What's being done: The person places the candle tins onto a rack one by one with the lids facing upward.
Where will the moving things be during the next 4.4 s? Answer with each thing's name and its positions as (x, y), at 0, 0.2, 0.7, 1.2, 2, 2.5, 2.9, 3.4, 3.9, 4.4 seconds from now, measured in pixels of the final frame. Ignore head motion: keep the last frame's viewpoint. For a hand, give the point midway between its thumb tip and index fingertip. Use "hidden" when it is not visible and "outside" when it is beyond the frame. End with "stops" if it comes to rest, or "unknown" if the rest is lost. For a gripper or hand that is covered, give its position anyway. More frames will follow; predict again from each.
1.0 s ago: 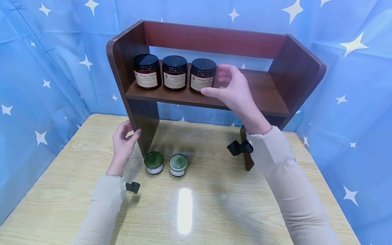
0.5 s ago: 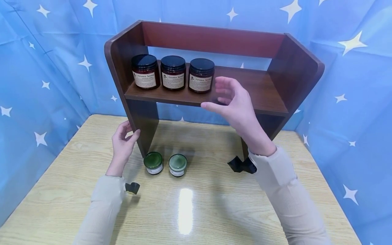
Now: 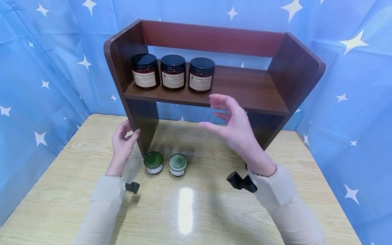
light green candle jar with black lid: (178, 165) (178, 165) (178, 165) (178, 165) (178, 164) (178, 164) (180, 164) (187, 160) (197, 152) (209, 144)
right hand: (210, 111) (207, 120) (200, 143) (192, 161) (184, 165) (181, 165) (182, 166) (189, 161) (199, 153) (211, 145)

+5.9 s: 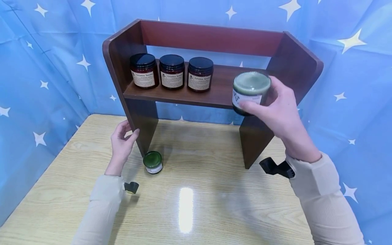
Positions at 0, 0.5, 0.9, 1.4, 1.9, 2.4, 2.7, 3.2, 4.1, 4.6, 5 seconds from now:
light green candle jar with black lid: (251, 93) (248, 80) (251, 74) (253, 69) (251, 66) (242, 69) (237, 73) (232, 76) stops
right hand: (249, 91) (251, 78) (256, 71) (257, 67) (257, 63) (246, 63) (242, 66) (235, 68) (235, 69) (242, 76) (239, 87)

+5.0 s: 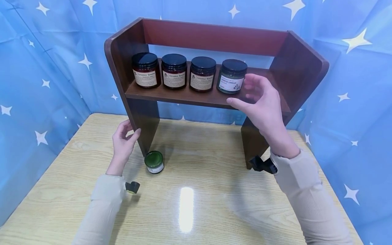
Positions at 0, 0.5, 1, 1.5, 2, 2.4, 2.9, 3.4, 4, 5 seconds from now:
dark green candle jar with black lid: (154, 162) (154, 162) (154, 162) (154, 162) (154, 162) (154, 162) (154, 162) (155, 161) (155, 161) (165, 156)
right hand: (242, 87) (228, 106) (209, 126) (192, 141) (181, 150) (172, 157) (164, 162) (161, 164) (160, 163) (170, 158)

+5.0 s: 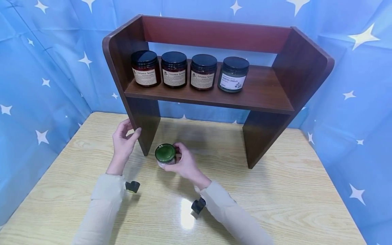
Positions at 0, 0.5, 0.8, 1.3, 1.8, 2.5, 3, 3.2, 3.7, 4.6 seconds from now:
dark green candle jar with black lid: (165, 156) (180, 151) (191, 148) (216, 140) (244, 131) (278, 93) (275, 79) (273, 76) (270, 74) (266, 77)
right hand: (171, 158) (185, 153) (196, 150) (221, 141) (247, 130) (282, 88) (282, 75) (282, 72) (279, 65) (272, 66)

